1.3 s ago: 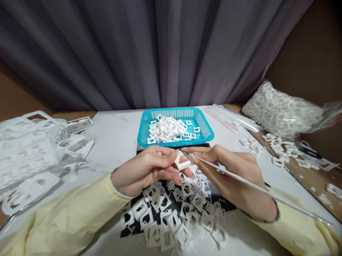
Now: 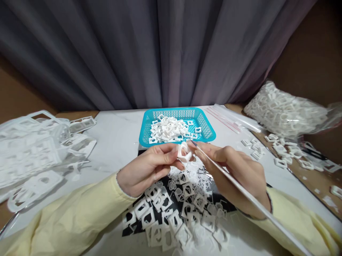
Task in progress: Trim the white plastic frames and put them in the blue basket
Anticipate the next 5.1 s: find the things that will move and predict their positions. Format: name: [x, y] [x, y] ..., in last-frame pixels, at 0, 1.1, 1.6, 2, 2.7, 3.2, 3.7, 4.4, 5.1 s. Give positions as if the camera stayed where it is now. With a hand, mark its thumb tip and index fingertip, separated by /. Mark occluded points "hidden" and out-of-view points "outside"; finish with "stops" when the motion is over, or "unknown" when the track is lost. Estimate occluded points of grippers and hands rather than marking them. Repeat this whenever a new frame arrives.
craft knife with white-wrapped handle: [243, 191] [236, 187] [253, 167] [281, 135] [230, 188] [286, 213] [249, 214] [244, 212] [243, 211]
pink-handled thread snips: [223, 182] [223, 182] [223, 182] [223, 182] [216, 169] [241, 171] [208, 171] [205, 170] [204, 169]
small white plastic frame: [184, 152] [180, 148] [182, 154] [181, 155] [177, 175] [181, 171] [185, 171] stops
left hand: [186, 154]/[186, 156] [174, 149]/[178, 146] [178, 156]/[182, 148] [181, 155]/[177, 155] [174, 171]/[171, 171] [180, 167]/[178, 169] [185, 162]/[182, 170] stops
right hand: [203, 159]/[207, 167] [196, 155]/[193, 156] [197, 156]/[206, 165] [230, 134]/[230, 144] [225, 176]/[217, 172] [234, 184]/[232, 162] [219, 184]/[210, 159] [216, 183]/[207, 159] [214, 185]/[207, 160]

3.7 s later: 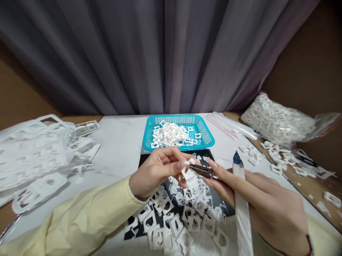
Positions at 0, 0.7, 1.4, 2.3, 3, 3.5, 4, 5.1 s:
craft knife with white-wrapped handle: [242, 206] [238, 204] [237, 204] [236, 203] hidden hidden [227, 201] [216, 194]
pink-handled thread snips: [208, 172] [206, 171] [204, 170] [203, 169] hidden hidden [214, 181] hidden
small white plastic frame: [189, 171] [188, 171] [188, 171] [188, 171] [178, 136] hidden hidden hidden
small white plastic frame: hidden hidden hidden hidden hidden [133, 191] [142, 187] [191, 170]
left hand: [189, 163]/[186, 170] [189, 164]/[186, 170] [187, 164]/[185, 172] [189, 165]/[185, 172] [182, 137]/[179, 140] [141, 175]/[134, 180] [147, 188]/[144, 188] [196, 173]/[192, 178]

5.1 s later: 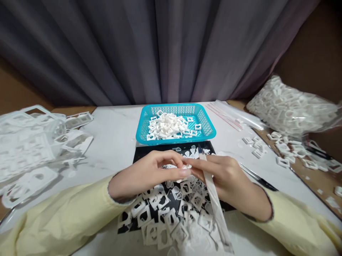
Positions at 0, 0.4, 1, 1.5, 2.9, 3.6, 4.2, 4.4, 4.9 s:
craft knife with white-wrapped handle: [214, 197] [212, 200] [254, 176] [232, 162] [247, 179] [239, 174] [240, 185] [242, 181] [246, 197]
small white plastic frame: [184, 168] [185, 171] [176, 169] [177, 169] [186, 170] [183, 173] stops
left hand: [191, 172]/[186, 177] [193, 167]/[188, 181] [186, 156]/[188, 172] [183, 158]/[184, 173] [190, 171]/[183, 171] [185, 170]/[184, 173] stops
right hand: [194, 173]/[185, 164] [194, 175]/[185, 174] [203, 160]/[196, 153] [192, 172]/[200, 178] [195, 170]/[197, 178] [192, 168]/[202, 180] [194, 172]/[203, 182] [194, 172]/[203, 182] [197, 177]/[196, 182]

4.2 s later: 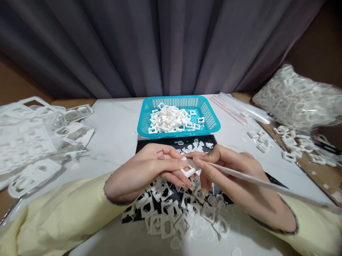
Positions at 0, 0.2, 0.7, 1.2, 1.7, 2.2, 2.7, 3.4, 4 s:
craft knife with white-wrapped handle: [251, 180] [254, 176] [259, 194] [263, 207] [268, 210] [266, 204] [261, 192] [264, 195] [243, 168]
small white plastic frame: [188, 168] [188, 168] [188, 169] [189, 169] [189, 169] [189, 172] [187, 171] [188, 171] [186, 160]
left hand: [192, 162]/[188, 168] [192, 161]/[187, 167] [193, 162]/[188, 168] [193, 163]/[186, 167] [192, 163]/[185, 169] [191, 163]/[188, 171] [189, 164]/[186, 174] [191, 163]/[186, 173] [189, 159]/[181, 163]
right hand: [200, 165]/[209, 176] [200, 165]/[209, 177] [203, 171]/[202, 176] [204, 175]/[204, 181] [208, 180]/[205, 183] [205, 178]/[200, 176] [202, 174]/[202, 180] [202, 172]/[203, 180] [225, 153]/[214, 135]

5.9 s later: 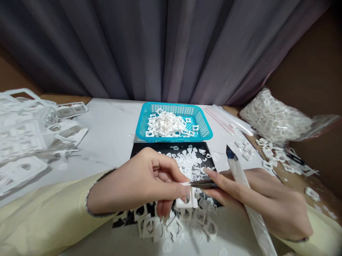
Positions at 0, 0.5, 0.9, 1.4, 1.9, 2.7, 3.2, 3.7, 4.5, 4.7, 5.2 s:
craft knife with white-wrapped handle: [250, 201] [249, 200] [249, 200] [249, 201] [260, 196] [252, 198] [248, 198] [245, 199] [245, 200] [245, 199] [281, 199]
pink-handled thread snips: [208, 184] [207, 185] [207, 186] [207, 186] [215, 180] [211, 174] [206, 179] [204, 180] [203, 183] [202, 183] [229, 168]
small white plastic frame: [186, 197] [187, 198] [188, 199] [187, 199] [190, 187] [190, 180] [189, 186] [187, 188] [187, 192] [187, 192] [191, 179]
left hand: [191, 198]/[190, 201] [194, 198]/[193, 201] [194, 197]/[193, 201] [196, 198]/[193, 202] [196, 185]/[194, 186] [195, 174]/[194, 176] [193, 180]/[192, 186] [193, 183]/[191, 190] [192, 187]/[190, 195] [191, 186]/[188, 196] [194, 176]/[191, 176]
right hand: [215, 190]/[211, 170] [218, 193]/[209, 170] [219, 193]/[208, 171] [228, 193]/[203, 174] [229, 185]/[217, 167] [217, 183]/[213, 163] [216, 188]/[210, 170] [216, 188]/[206, 171] [220, 192]/[202, 172] [218, 189]/[205, 171] [210, 181]/[210, 166]

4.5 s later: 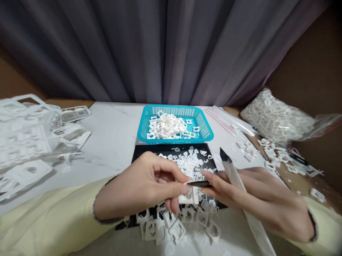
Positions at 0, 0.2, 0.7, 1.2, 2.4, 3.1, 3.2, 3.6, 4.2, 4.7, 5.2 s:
craft knife with white-wrapped handle: [246, 201] [246, 201] [282, 200] [255, 182] [204, 173] [212, 181] [213, 180] [217, 171] [215, 173] [263, 162] [250, 183]
pink-handled thread snips: [204, 184] [204, 185] [229, 169] [218, 168] [195, 168] hidden hidden hidden hidden [203, 172] [203, 172]
small white plastic frame: [188, 193] [188, 194] [193, 181] [193, 181] hidden hidden hidden hidden hidden hidden hidden
small white plastic frame: hidden hidden hidden hidden [160, 161] [183, 173] [185, 167] [184, 163] [188, 167] [181, 172] [184, 171]
left hand: [193, 189]/[191, 196] [193, 188]/[190, 198] [195, 177]/[192, 177] [194, 177]/[192, 177] [166, 167]/[162, 160] [188, 180]/[187, 170] [190, 172]/[185, 168] [188, 169]/[192, 170] [191, 167]/[194, 180] [187, 162]/[193, 183] [189, 160]/[186, 184]
right hand: [222, 193]/[203, 173] [220, 190]/[206, 172] [211, 182]/[211, 167] [201, 179]/[202, 183] [196, 174]/[195, 167] [190, 175]/[185, 172] [193, 173]/[187, 168] [193, 165]/[192, 162] [192, 169]/[191, 157] [217, 159]/[208, 157] [206, 179]/[202, 178]

